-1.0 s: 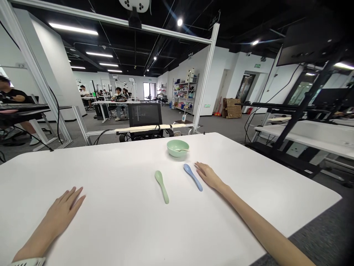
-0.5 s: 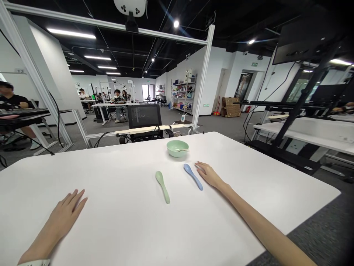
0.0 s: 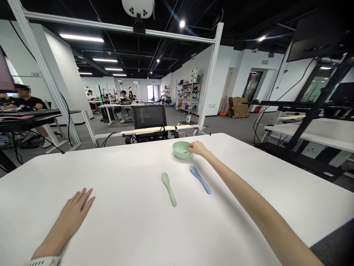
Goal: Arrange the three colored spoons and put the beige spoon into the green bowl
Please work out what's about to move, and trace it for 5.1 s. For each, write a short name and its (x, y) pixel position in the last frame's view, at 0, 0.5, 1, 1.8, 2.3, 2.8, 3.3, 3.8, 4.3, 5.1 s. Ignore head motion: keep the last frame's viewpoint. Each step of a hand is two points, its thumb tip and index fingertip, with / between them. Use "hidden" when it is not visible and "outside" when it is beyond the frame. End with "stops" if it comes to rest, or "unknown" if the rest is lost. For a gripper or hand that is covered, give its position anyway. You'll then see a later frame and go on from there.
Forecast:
beige spoon: (187, 151) (185, 145) (152, 183) (165, 188) (168, 187) stops
green spoon: (169, 188) (169, 188) (179, 180) (196, 165) (226, 167) stops
left hand: (89, 202)/(91, 191) (95, 196)/(94, 186) (153, 186)/(156, 181) (159, 185)/(165, 180) (159, 187)/(168, 180) (159, 188)/(169, 179) (159, 188)/(169, 179) (160, 187)/(170, 179) (159, 187)/(169, 178) (111, 184)/(108, 173)
right hand: (188, 148)/(189, 149) (184, 144)/(183, 141) (155, 187)/(153, 180) (196, 166)/(194, 159) (225, 166)/(224, 166) (227, 168)/(225, 168) (228, 169)/(225, 168) (227, 169)/(224, 169) (225, 168)/(223, 169) (220, 165)/(218, 163)

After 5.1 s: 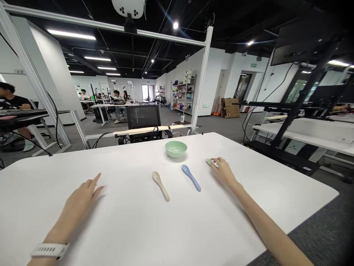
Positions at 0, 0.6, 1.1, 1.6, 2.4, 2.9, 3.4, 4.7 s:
beige spoon: (161, 186) (161, 186) (161, 186) (161, 186) (178, 148) (177, 151) (180, 152) (176, 152)
left hand: (101, 186)/(99, 175) (77, 203)/(77, 194) unknown
right hand: (211, 163)/(209, 161) (196, 169)/(191, 166) (196, 168)/(191, 166) (182, 169)/(179, 165) (179, 150)/(176, 149) (179, 149)/(179, 150) (193, 166)/(189, 162) (176, 152)/(178, 150)

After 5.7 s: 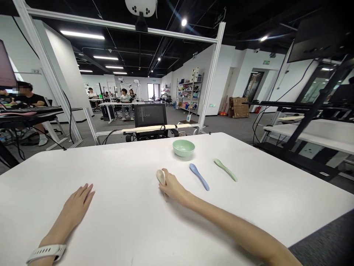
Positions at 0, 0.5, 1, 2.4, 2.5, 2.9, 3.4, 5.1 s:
green spoon: (226, 169) (226, 169) (222, 168) (201, 177) stops
blue spoon: (200, 176) (198, 173) (227, 165) (204, 170) (212, 164) (222, 166) (223, 167) (226, 169)
right hand: (161, 185)/(159, 175) (198, 174)/(199, 173) (226, 168)/(228, 170) (199, 171)/(207, 171) (207, 166)/(214, 166) (219, 165)/(224, 167) (222, 169)/(225, 169) (202, 168)/(197, 165)

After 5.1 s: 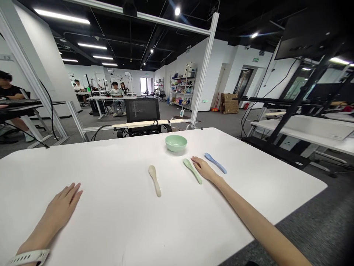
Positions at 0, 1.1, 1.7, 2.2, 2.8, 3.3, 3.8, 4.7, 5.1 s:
beige spoon: (155, 180) (155, 180) (155, 178) (179, 142) (181, 146) (181, 146) (181, 146) (177, 145) (184, 138)
right hand: (194, 162)/(189, 160) (195, 159)/(191, 155) (155, 184)/(154, 178) (181, 142)/(178, 142) (189, 146)/(186, 144) (194, 163)/(189, 161) (187, 144)/(184, 143) (176, 145)/(177, 145) (183, 138)/(180, 137)

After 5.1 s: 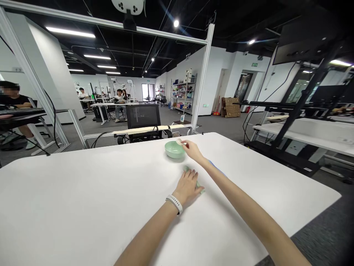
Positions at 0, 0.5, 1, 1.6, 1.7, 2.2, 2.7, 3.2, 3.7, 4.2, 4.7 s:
beige spoon: (183, 144) (193, 176) stops
green spoon: (194, 180) (169, 188) (163, 189) stops
left hand: (205, 187)/(199, 174) (177, 201)/(176, 185) (170, 199)/(169, 181) (170, 199)/(169, 181) (169, 198)/(169, 181) (169, 198)/(168, 182) (169, 198)/(168, 181) (169, 197)/(168, 182) (148, 183)/(147, 167) (74, 196)/(72, 187) (81, 198)/(81, 189)
right hand: (182, 144)/(180, 143) (191, 175)/(189, 178) (191, 175)/(188, 178) (190, 175)/(188, 177) (191, 175)/(188, 177) (190, 175)/(187, 176) (190, 175)/(188, 174) (190, 174)/(188, 177) (192, 161)/(188, 157) (180, 149)/(177, 144) (195, 167)/(190, 163)

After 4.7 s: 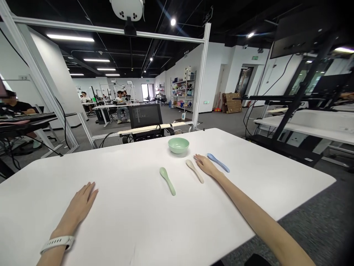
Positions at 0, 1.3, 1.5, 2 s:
right hand: (197, 161)/(192, 158) (196, 161)/(191, 159) (196, 161)/(191, 159) (193, 171)/(192, 165)

